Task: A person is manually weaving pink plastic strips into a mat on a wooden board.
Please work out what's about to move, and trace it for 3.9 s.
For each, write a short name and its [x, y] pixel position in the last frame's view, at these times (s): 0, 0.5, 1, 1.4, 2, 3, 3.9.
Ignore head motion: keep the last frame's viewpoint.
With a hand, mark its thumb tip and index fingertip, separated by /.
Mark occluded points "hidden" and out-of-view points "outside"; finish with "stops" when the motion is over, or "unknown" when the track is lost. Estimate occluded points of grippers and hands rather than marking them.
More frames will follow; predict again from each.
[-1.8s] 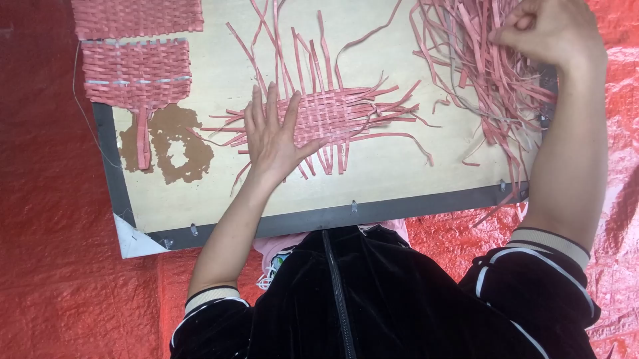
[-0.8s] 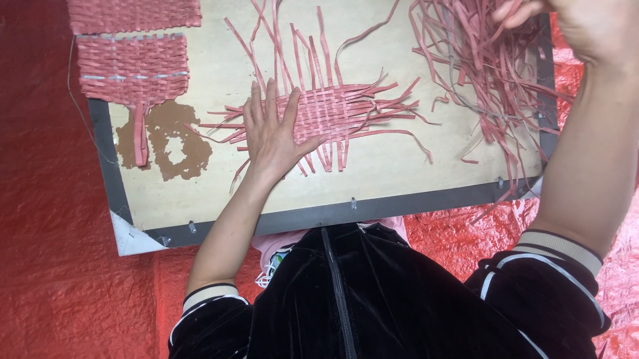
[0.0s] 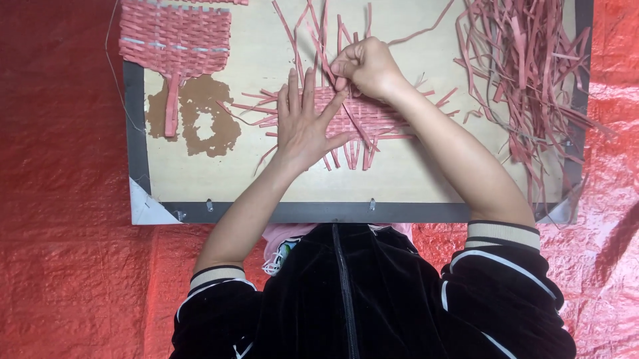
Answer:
pink plastic strip: [340, 100] [333, 90] [337, 92] [332, 81] [399, 41] [381, 41] [373, 36]
right hand: [336, 68]/[333, 75] outside/[570, 7] [543, 54]/[552, 35] [336, 80]/[332, 69] [388, 19]/[383, 22] [369, 18]/[364, 24] [358, 22]/[353, 24]

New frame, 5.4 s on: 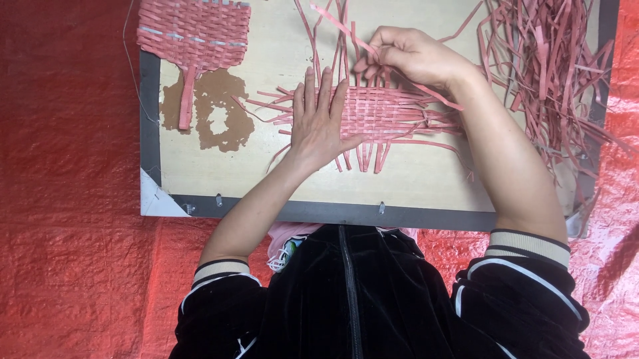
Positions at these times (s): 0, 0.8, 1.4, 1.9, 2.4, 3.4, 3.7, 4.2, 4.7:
pink plastic strip: [382, 58] [365, 57] [359, 61] [362, 74] [369, 59] [362, 76] stops
left hand: [365, 136]/[341, 80] [366, 135]/[343, 78] [366, 137]/[339, 78] [366, 136]/[334, 78] [363, 136]/[359, 83] [363, 134]/[350, 79] [366, 134]/[336, 78] stops
right hand: [379, 55]/[367, 62] [358, 50]/[357, 51] [356, 60]/[350, 59] [358, 76]/[350, 83] [374, 57]/[358, 57] [366, 69]/[354, 66] [367, 76]/[356, 73] [412, 52]/[401, 52] [392, 68]/[395, 67]

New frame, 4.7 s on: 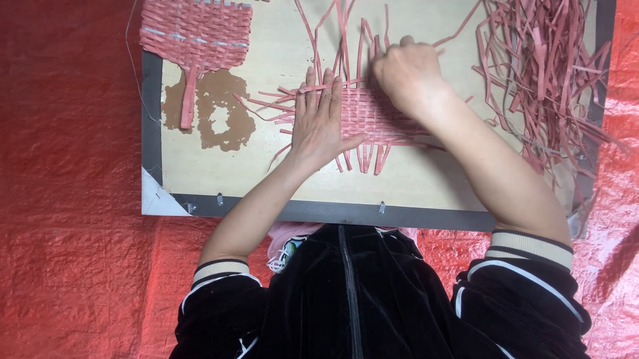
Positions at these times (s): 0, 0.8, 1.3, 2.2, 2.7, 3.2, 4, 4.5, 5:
left hand: [365, 136]/[336, 78] [366, 135]/[336, 80] [365, 135]/[335, 102] [365, 138]/[330, 91] [363, 136]/[326, 81] [361, 139]/[320, 77] [360, 140]/[327, 75] [361, 139]/[331, 86] [356, 139]/[331, 85]
right hand: [391, 69]/[394, 68] [336, 70]/[337, 72] [338, 86]/[328, 76] [338, 62]/[341, 67] [339, 61]/[345, 68] [341, 64]/[343, 63] [332, 62]/[328, 70] [334, 73]/[329, 68] [325, 73]/[321, 75]

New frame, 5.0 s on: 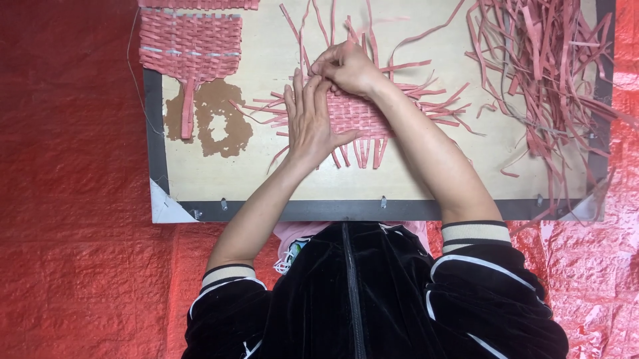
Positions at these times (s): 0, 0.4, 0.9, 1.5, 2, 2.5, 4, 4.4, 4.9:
right hand: [319, 70]/[315, 72] [384, 45]/[368, 42] [385, 76]/[380, 70] [381, 82]/[365, 69] [389, 71]/[375, 67] [413, 52]/[395, 40] [351, 94]/[352, 72] [354, 94]/[352, 78] [355, 93]/[344, 76]

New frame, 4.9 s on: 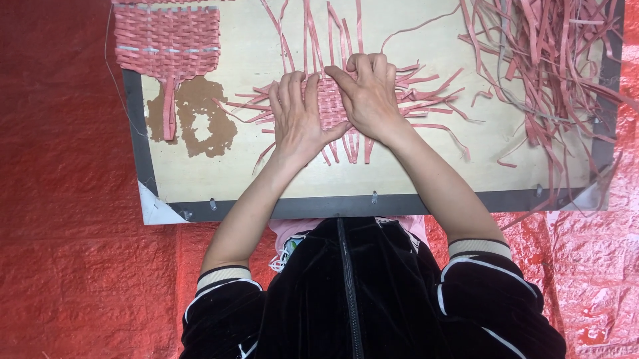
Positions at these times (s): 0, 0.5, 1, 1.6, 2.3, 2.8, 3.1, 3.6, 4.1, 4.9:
left hand: [348, 122]/[315, 73] [295, 95]/[272, 66] [298, 103]/[297, 69] [326, 102]/[317, 75] [327, 103]/[318, 78] [329, 103]/[317, 77] [333, 106]/[317, 76] stops
right hand: [342, 85]/[330, 68] [343, 80]/[332, 71] [345, 83]/[331, 70] [341, 87]/[333, 70] [350, 84]/[347, 70] [350, 86]/[346, 69] [351, 85]/[347, 67] [407, 17]/[398, 1] [386, 40]/[386, 36] [384, 50]/[375, 30]

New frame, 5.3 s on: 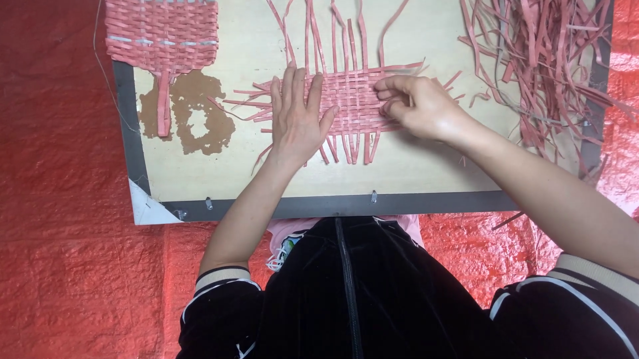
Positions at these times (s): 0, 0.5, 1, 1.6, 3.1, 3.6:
right hand: [392, 109]/[380, 88] [395, 100]/[383, 89] [390, 109]/[377, 96] [391, 105]/[378, 93] [371, 99]/[372, 71] [366, 96]/[368, 71]

